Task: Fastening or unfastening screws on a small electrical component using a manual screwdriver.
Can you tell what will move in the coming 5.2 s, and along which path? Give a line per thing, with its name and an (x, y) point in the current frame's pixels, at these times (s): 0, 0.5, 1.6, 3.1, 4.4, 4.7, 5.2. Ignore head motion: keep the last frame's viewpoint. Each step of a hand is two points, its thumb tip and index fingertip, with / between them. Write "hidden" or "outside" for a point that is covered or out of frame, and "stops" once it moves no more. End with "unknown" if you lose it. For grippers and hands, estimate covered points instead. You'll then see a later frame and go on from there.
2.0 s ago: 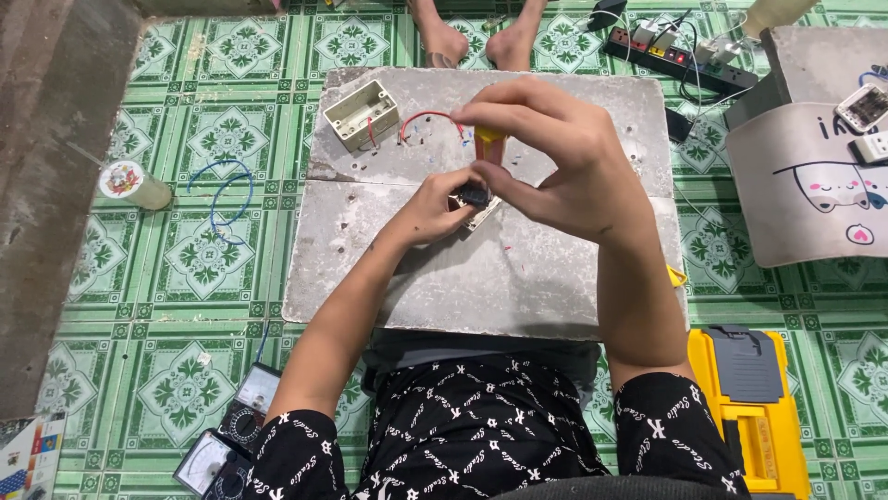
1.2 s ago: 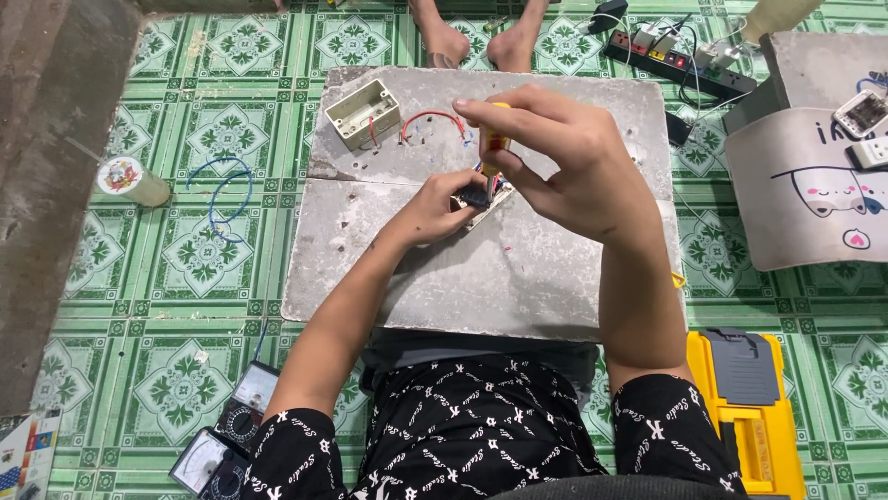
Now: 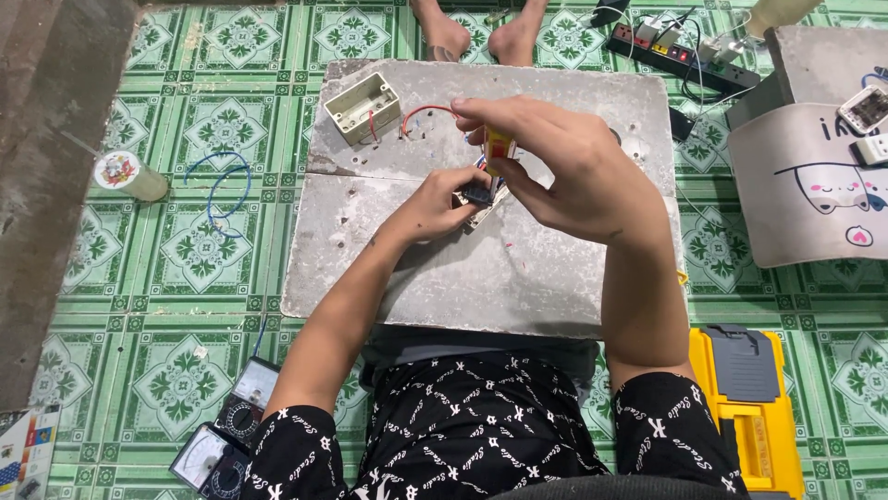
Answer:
red and yellow screwdriver: (498, 149) (498, 151) (542, 137) (563, 173) (636, 223) (634, 216) (710, 172)
white socket plate with black module and wires: (481, 196) (482, 196) (487, 186) (492, 188) (490, 174) (486, 173) (482, 170)
left hand: (478, 204)/(491, 192) (477, 205)/(492, 193) (488, 214)/(497, 194) (496, 203)/(502, 198) (511, 198)/(503, 181) (491, 211)/(493, 189) (481, 209)/(487, 188)
right hand: (493, 152)/(459, 111) (491, 153)/(461, 122) (545, 125)/(520, 87) (563, 126)/(539, 125) (680, 189)/(666, 198) (657, 188)/(645, 198) (667, 167)/(711, 120)

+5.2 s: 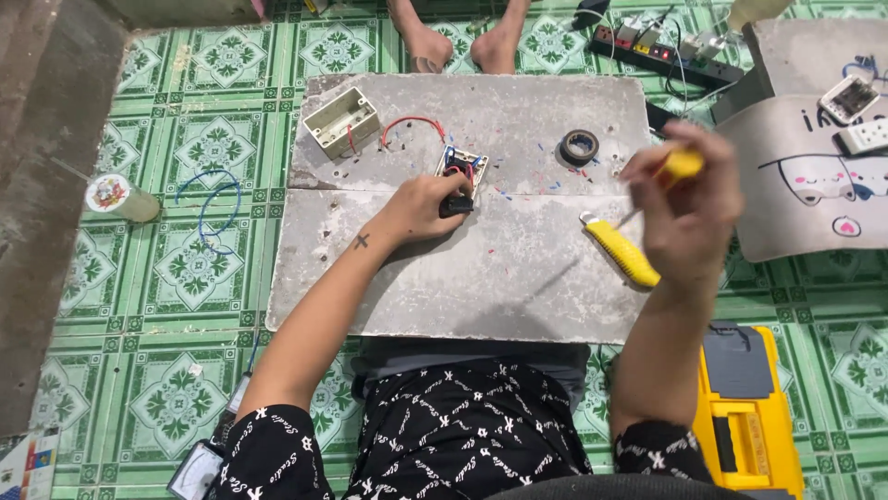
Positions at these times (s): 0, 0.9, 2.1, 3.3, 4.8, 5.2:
red and yellow screwdriver: (672, 172) (592, 165) (516, 186) (498, 198) stops
left hand: (463, 217)/(467, 196) (459, 217)/(465, 193) (440, 202)/(447, 183) (437, 204)/(448, 188) stops
right hand: (630, 169)/(668, 121) (594, 187)/(600, 170) (520, 197)/(507, 171) (506, 209)/(495, 187) stops

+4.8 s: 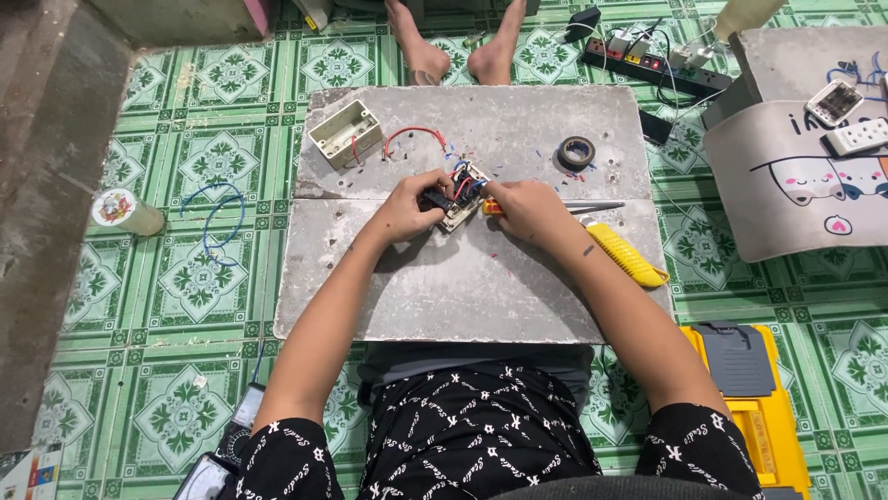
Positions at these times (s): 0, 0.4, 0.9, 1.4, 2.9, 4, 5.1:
red and yellow screwdriver: (493, 207) (493, 205) (488, 212) (482, 213) (482, 220) (472, 232) (464, 236)
right hand: (502, 220)/(490, 195) (502, 216)/(492, 193) (496, 222)/(486, 202) (493, 227)/(475, 203) (492, 231)/(475, 208) (485, 241)/(465, 216) (477, 244)/(452, 214)

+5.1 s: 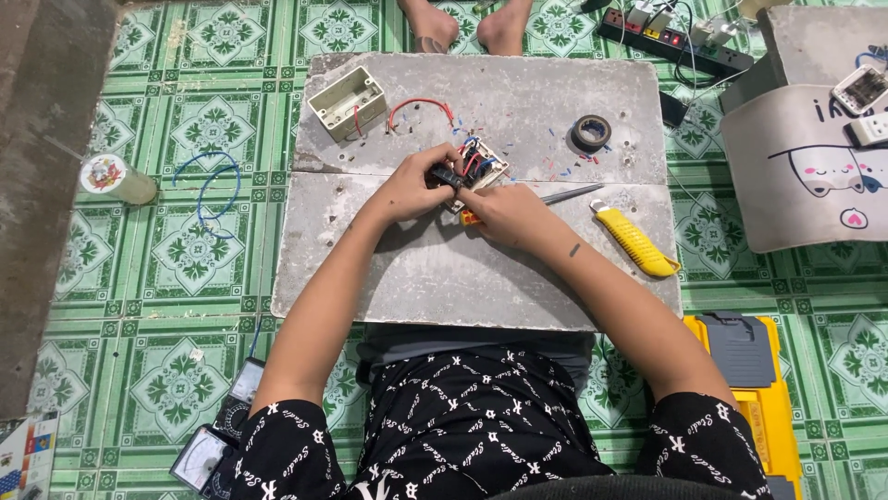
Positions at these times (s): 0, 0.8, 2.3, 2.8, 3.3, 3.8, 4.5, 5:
right hand: (484, 226)/(459, 194) (485, 219)/(467, 199) (484, 223)/(462, 191) (483, 228)/(472, 198) (496, 227)/(485, 204) (489, 229)/(479, 201) stops

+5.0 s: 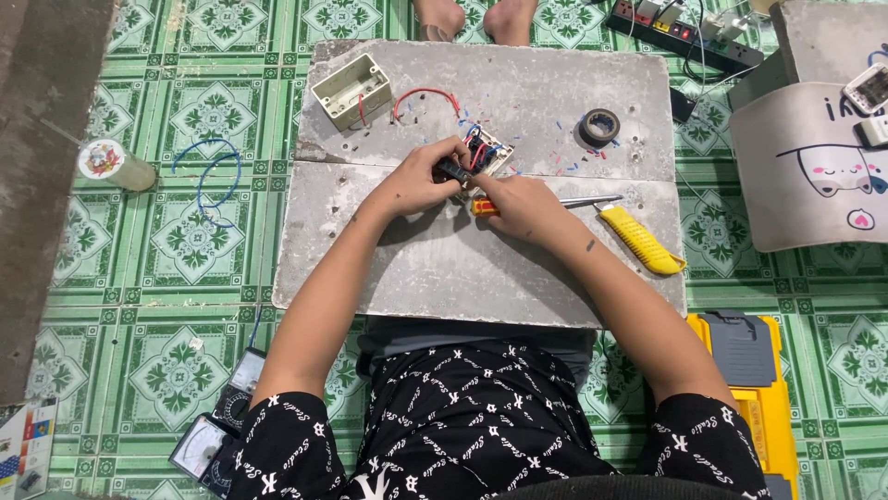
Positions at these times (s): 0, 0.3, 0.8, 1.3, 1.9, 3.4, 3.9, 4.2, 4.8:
red and yellow screwdriver: (483, 206) (482, 207) (482, 208) (483, 207) (482, 208) (483, 208) (484, 205) (476, 196) (471, 192)
right hand: (494, 220)/(480, 190) (493, 222)/(476, 188) (491, 223)/(469, 184) (494, 223)/(476, 191) (490, 222)/(471, 187) (492, 224)/(470, 196) (492, 219)/(475, 187) (484, 213)/(471, 190) (485, 204)/(475, 189)

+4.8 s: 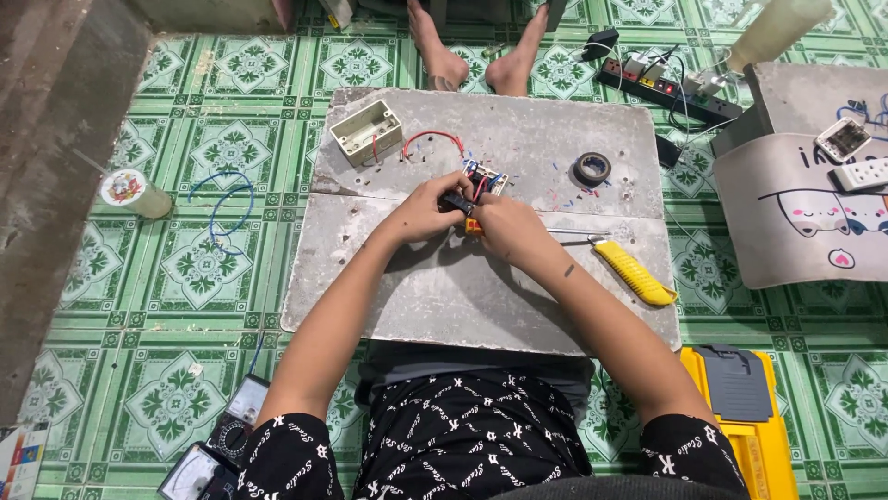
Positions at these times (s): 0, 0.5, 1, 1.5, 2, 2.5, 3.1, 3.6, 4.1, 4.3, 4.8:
red and yellow screwdriver: (473, 225) (470, 213) (471, 212) (478, 219) (472, 222) (470, 215) (465, 214) (469, 213) (503, 194) (495, 205) (477, 216)
white socket plate with black module and wires: (481, 182) (479, 179) (480, 179) (479, 181) (479, 182) (478, 180) (478, 181) (477, 180) (467, 180) (460, 177) (457, 178)
left hand: (461, 218)/(469, 200) (457, 212)/(464, 193) (456, 211)/(464, 192) (458, 215)/(466, 197) (460, 216)/(467, 197) (457, 215)/(464, 196) (453, 209)/(462, 193) (456, 212)/(464, 194) (459, 205)/(460, 180) (452, 193)/(454, 172) (439, 189)/(432, 174)
right hand: (486, 237)/(477, 223) (486, 229)/(480, 216) (485, 230)/(476, 209) (492, 234)/(475, 213) (483, 238)/(476, 220) (487, 228)/(480, 216) (487, 221)/(474, 212) (487, 227)/(473, 211) (502, 209)/(500, 187) (494, 219)/(481, 184) (480, 227)/(464, 202)

